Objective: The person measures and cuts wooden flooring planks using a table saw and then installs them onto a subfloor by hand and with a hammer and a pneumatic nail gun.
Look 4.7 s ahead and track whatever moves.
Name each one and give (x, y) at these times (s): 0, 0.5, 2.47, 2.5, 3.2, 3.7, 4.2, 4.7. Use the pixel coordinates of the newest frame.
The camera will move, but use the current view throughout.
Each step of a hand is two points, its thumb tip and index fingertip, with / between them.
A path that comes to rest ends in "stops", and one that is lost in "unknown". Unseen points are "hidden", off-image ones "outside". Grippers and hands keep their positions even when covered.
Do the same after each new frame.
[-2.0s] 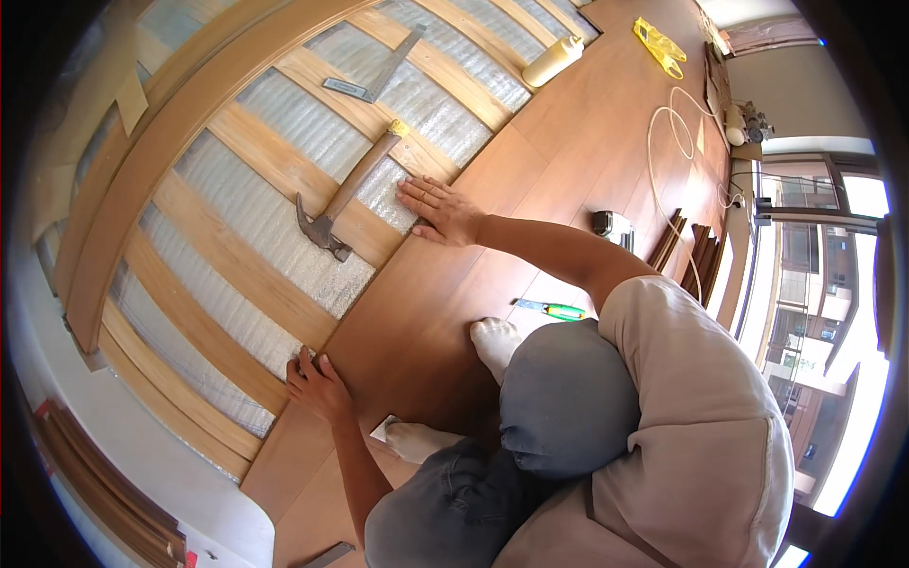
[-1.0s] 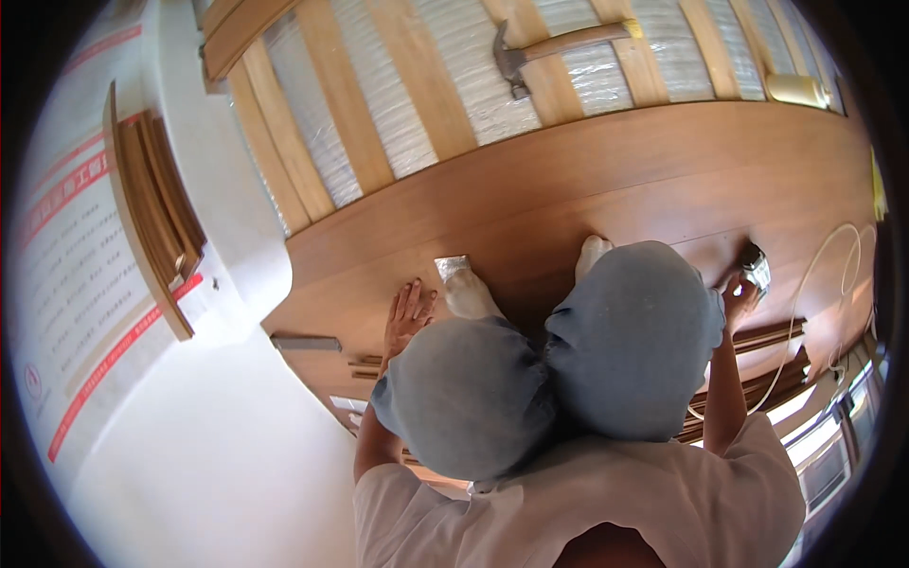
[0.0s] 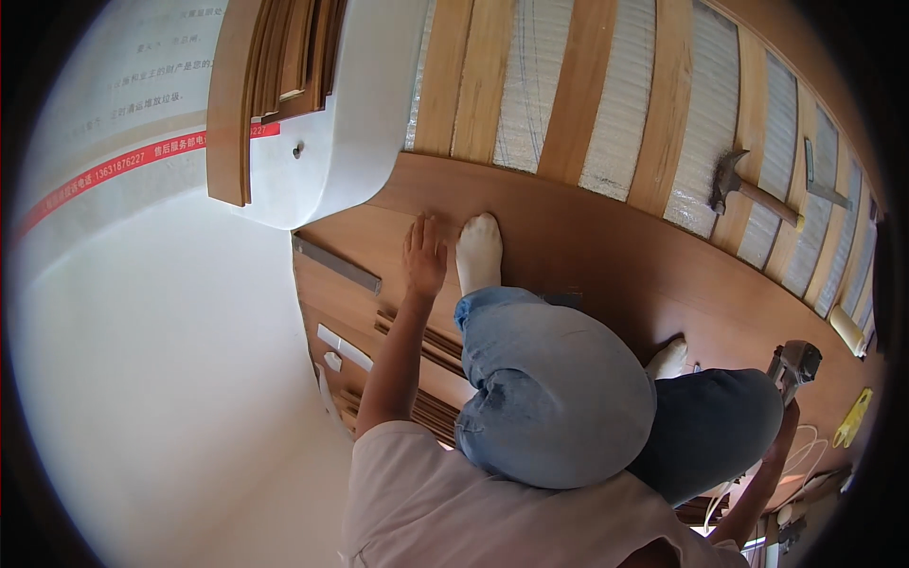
gray pneumatic nail gun: (791, 372) (714, 151) (355, 144) (355, 143) (395, 142) (468, 142) (521, 143) (557, 152)
left hand: (442, 240)/(433, 217) (452, 212)/(440, 181) (451, 194)/(465, 201) (453, 195)/(466, 202) (490, 199)/(502, 202) (549, 216)/(559, 219) (584, 228)/(592, 248) (606, 241)/(611, 262)
right hand: (777, 390)/(772, 393) (744, 194)/(750, 179) (433, 145)/(437, 150) (433, 143)/(437, 149) (468, 149)/(473, 160) (538, 159)/(536, 172) (576, 174)/(571, 183) (600, 185)/(593, 195)

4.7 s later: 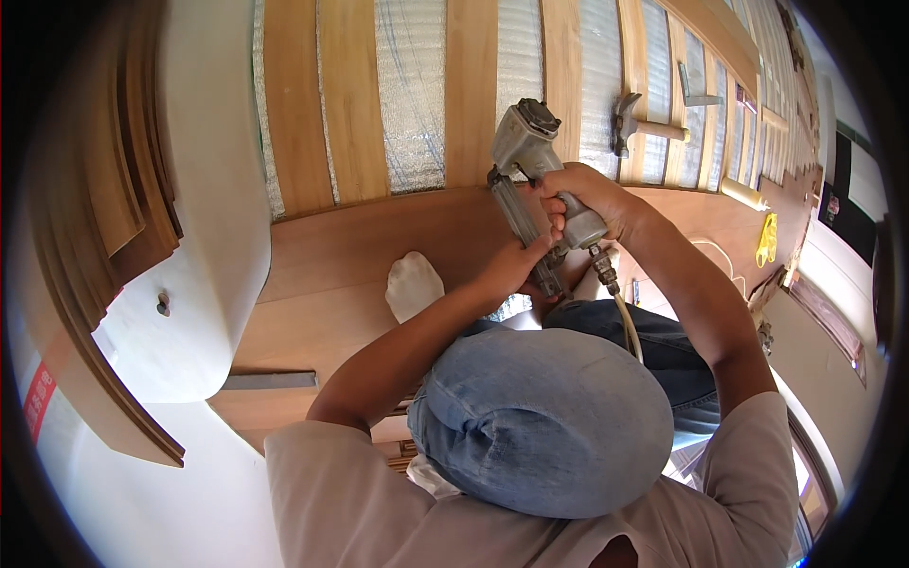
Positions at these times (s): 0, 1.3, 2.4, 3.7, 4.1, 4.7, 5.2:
gray pneumatic nail gun: (537, 185) (685, 189) (717, 197) (732, 195) (739, 199) (736, 196) (724, 213)
left hand: (550, 233)/(550, 245) (455, 281)/(457, 274) (441, 274)/(446, 267) (438, 276)/(440, 269) (429, 278)/(434, 270) (416, 283)/(421, 275) (442, 279)/(443, 273)
right hand: (543, 188)/(534, 198) (648, 192)/(632, 194) (680, 197)/(669, 200) (703, 195)/(692, 197) (716, 196)/(706, 196) (720, 198)/(713, 201) (699, 221)/(714, 224)

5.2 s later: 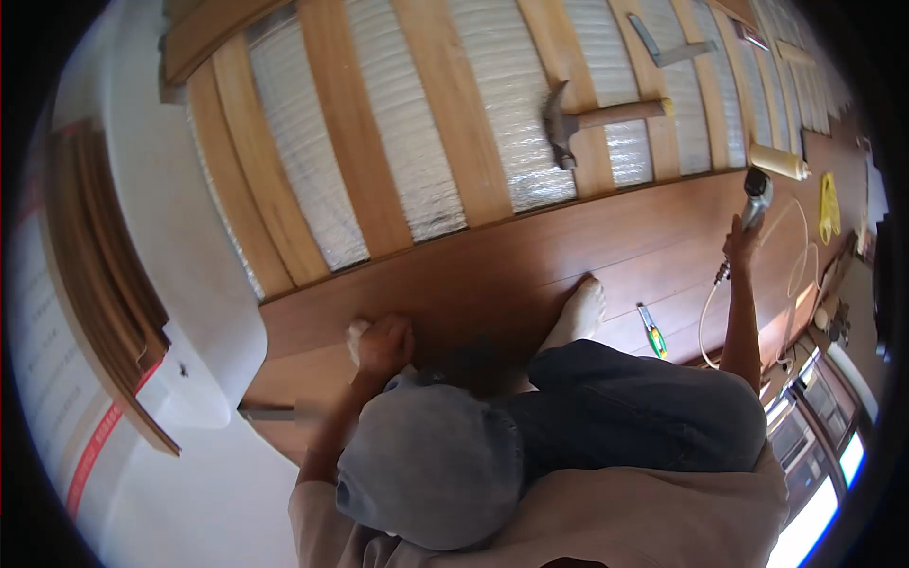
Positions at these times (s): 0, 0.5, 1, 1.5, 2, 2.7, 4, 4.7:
gray pneumatic nail gun: (754, 203) (724, 249) (715, 267) (715, 267) (715, 267) hidden hidden hidden
green and yellow utility knife: (653, 334) (653, 334) (653, 334) (653, 334) (612, 297) (395, 148) (268, 357) (269, 354)
left hand: (408, 330)/(407, 325) (401, 317)/(395, 302) (306, 317)/(280, 307) (291, 358)/(274, 345) (298, 365)/(283, 354) (322, 347)/(299, 339) stops
right hand: (733, 215)/(754, 214) (704, 213)/(728, 206) (674, 201)/(693, 183) (682, 323)/(697, 316) (661, 342)/(674, 327) (452, 142)/(413, 109) (282, 345)/(282, 332) (280, 344)/(281, 329)

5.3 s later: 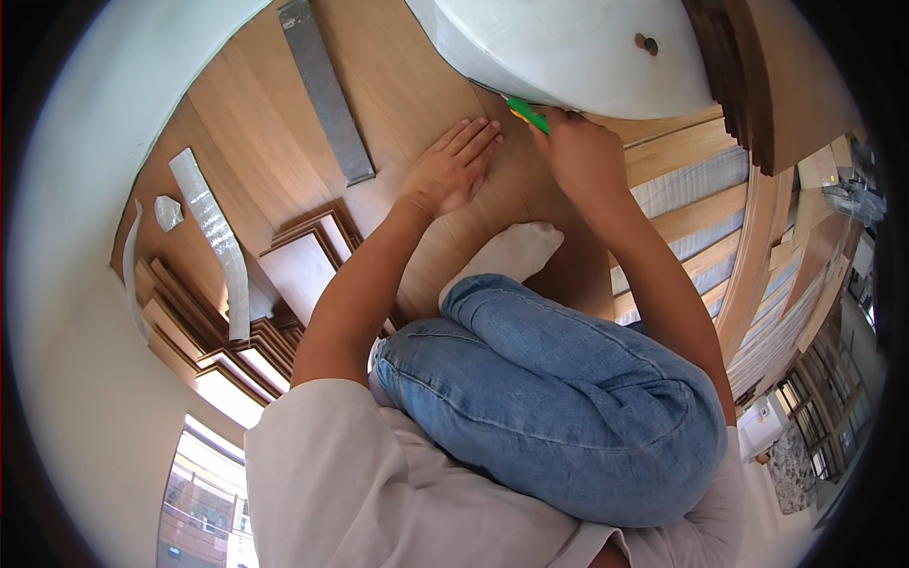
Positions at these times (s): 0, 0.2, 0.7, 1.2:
green and yellow utility knife: (524, 112) (519, 109) (531, 116) (594, 132)
right hand: (537, 126)/(555, 127) (531, 125)/(551, 131) (548, 131)/(560, 126) (610, 149)/(622, 142)

